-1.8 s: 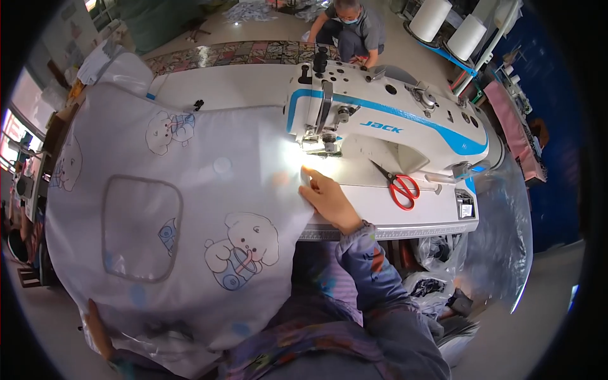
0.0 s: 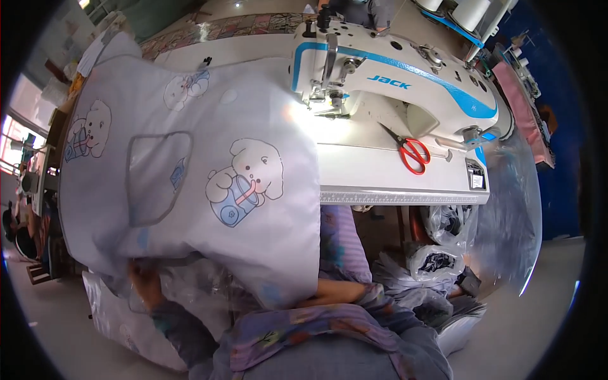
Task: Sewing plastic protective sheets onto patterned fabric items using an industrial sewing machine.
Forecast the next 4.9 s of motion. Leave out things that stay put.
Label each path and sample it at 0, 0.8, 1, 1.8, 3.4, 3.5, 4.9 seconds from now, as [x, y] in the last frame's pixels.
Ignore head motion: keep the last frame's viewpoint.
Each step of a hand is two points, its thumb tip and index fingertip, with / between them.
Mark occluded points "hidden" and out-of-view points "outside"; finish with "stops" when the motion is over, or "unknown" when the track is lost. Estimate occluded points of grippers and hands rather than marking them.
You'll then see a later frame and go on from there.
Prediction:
grey puppy-print fabric cover with clear plastic panel: [190, 176] [193, 157] [196, 147] [183, 168] [192, 136] [192, 136] [192, 117]
left hand: [133, 264]/[135, 259] [128, 276]/[123, 266] [132, 273]/[123, 259] [126, 224]/[127, 229] [111, 198]/[111, 198] [110, 196]/[111, 196] [306, 150]/[312, 138]
right hand: [301, 304]/[290, 297] [312, 157]/[313, 130] [312, 159]/[314, 130] [208, 279]/[185, 252] [314, 152]/[312, 129] [314, 153]/[312, 129] [246, 234]/[245, 216]

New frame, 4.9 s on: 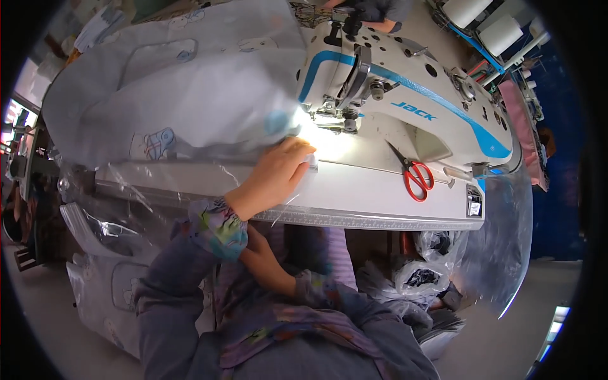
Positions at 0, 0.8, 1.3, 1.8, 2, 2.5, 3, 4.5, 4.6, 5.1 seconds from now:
grey puppy-print fabric cover with clear plastic panel: [176, 119] [181, 115] [180, 107] [182, 102] [180, 103] [168, 124] [160, 122] [175, 116] [178, 105] [167, 118]
left hand: [303, 165]/[310, 152] [293, 175]/[307, 154] [291, 166]/[307, 152] [300, 140]/[308, 133] [297, 140]/[303, 136] [89, 239]/[83, 232] [103, 240]/[97, 244] [126, 211]/[127, 204] [120, 236]/[111, 229] [99, 306]/[74, 288]
right hand: [231, 249]/[231, 228] [342, 160]/[322, 157] [335, 158]/[323, 148] [336, 144]/[325, 135] [315, 199]/[304, 191] [201, 249]/[202, 235] [226, 287]/[225, 285] [253, 315]/[257, 312] [255, 312]/[261, 309] [267, 307]/[264, 304]

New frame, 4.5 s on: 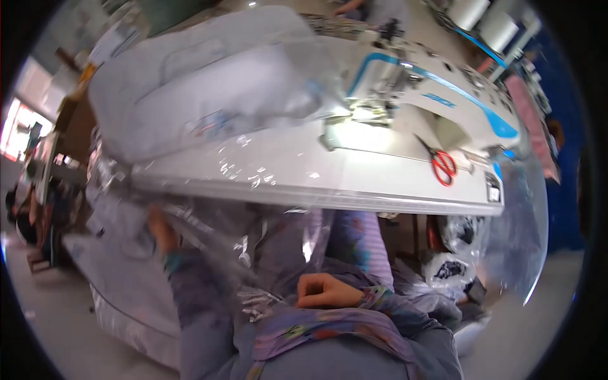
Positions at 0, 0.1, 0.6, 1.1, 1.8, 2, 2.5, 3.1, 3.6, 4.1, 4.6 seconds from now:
grey puppy-print fabric cover with clear plastic panel: [214, 114] [219, 103] [213, 112] [221, 104] [230, 107] stops
left hand: [154, 211]/[154, 205] [148, 236]/[138, 228] [121, 305]/[95, 284] [105, 269]/[95, 277] [397, 225]/[394, 199] [386, 217]/[387, 199] [388, 213]/[387, 208] [377, 204]/[384, 194] [379, 213]/[383, 203] [376, 211]/[383, 201] [368, 218]/[370, 215]
right hand: [300, 305]/[304, 302] [302, 301]/[308, 299] [312, 298]/[308, 296] [336, 257]/[335, 252] unknown

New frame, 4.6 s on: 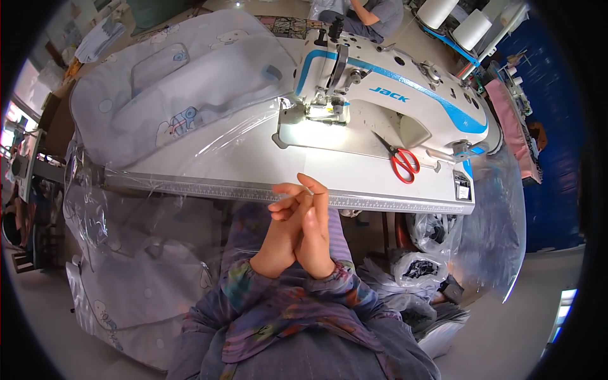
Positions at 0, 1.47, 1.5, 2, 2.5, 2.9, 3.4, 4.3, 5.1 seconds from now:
grey puppy-print fabric cover with clear plastic panel: [181, 112] [175, 131] [175, 131] [182, 121] [180, 115] [184, 112] [185, 108] [184, 110] [188, 117]
left hand: [315, 213]/[318, 210] [210, 245]/[216, 241] [181, 237]/[188, 241] [135, 246]/[135, 242] [124, 277]/[123, 281] [112, 276]/[112, 268] [113, 255]/[117, 250] [93, 201]/[101, 204] [292, 228]/[297, 211]
right hand: [316, 217]/[305, 174] [331, 218]/[324, 222] [330, 222]/[324, 223] [265, 255]/[263, 259] [279, 272]/[281, 278] [284, 265]/[284, 265] [279, 244]/[279, 243] [282, 257]/[276, 258] [250, 241]/[234, 226]

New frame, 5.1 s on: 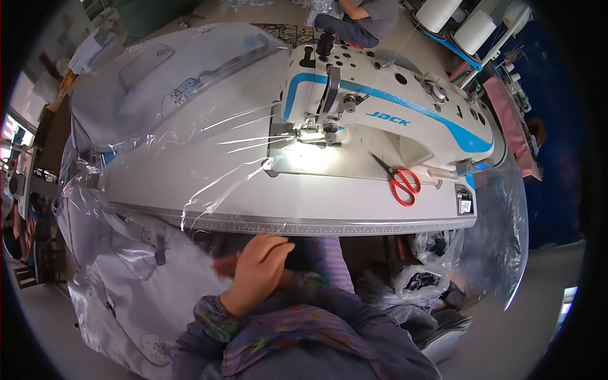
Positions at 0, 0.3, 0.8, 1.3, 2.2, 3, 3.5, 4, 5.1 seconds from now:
grey puppy-print fabric cover with clear plastic panel: [171, 147] [172, 151] [170, 153] [173, 156] [177, 154] [184, 150] [187, 145] stops
left hand: [285, 258]/[289, 243] [280, 257]/[288, 233] [283, 252]/[289, 226] [284, 252]/[292, 227] [278, 206]/[290, 188] [279, 173]/[295, 158] [287, 157]/[293, 146] [286, 145]/[289, 138] [294, 159]/[292, 134]
right hand: [245, 269]/[228, 254] [240, 283]/[221, 275] [259, 295]/[246, 270] [285, 263]/[261, 261] [264, 266]/[254, 262] [308, 172]/[303, 159] [308, 160]/[307, 151] [336, 141]/[344, 144] [519, 141]/[522, 142]

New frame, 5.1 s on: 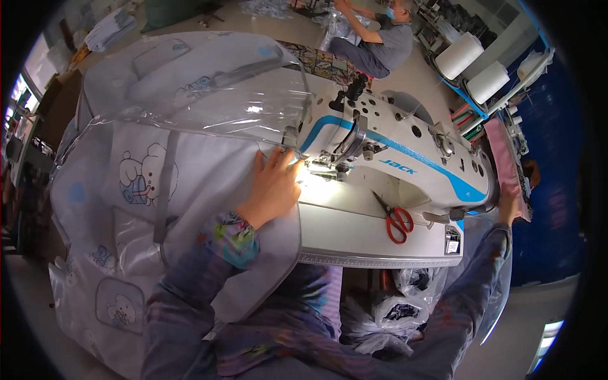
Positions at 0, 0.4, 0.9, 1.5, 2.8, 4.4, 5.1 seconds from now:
grey puppy-print fabric cover with clear plastic panel: [185, 152] [169, 146] [167, 146] [168, 142] [128, 56] hidden hidden
red-handled scissors: [395, 220] [395, 220] [306, 228] [287, 179] [389, 211] stops
grey cartoon-print fabric cover with clear pocket: [114, 309] [114, 309] [114, 309] [114, 309] [114, 309] [90, 195] [181, 175]
left hand: [291, 185]/[293, 160] [280, 154]/[283, 143] [272, 158]/[282, 145] [280, 159]/[283, 147] outside [128, 116]/[144, 98] [244, 161]/[240, 135]
right hand: [501, 185]/[503, 185] [424, 225]/[426, 218] [313, 229]/[303, 224] [294, 167]/[279, 177] [198, 162]/[203, 134] [178, 293]/[165, 259] [261, 281]/[257, 271]

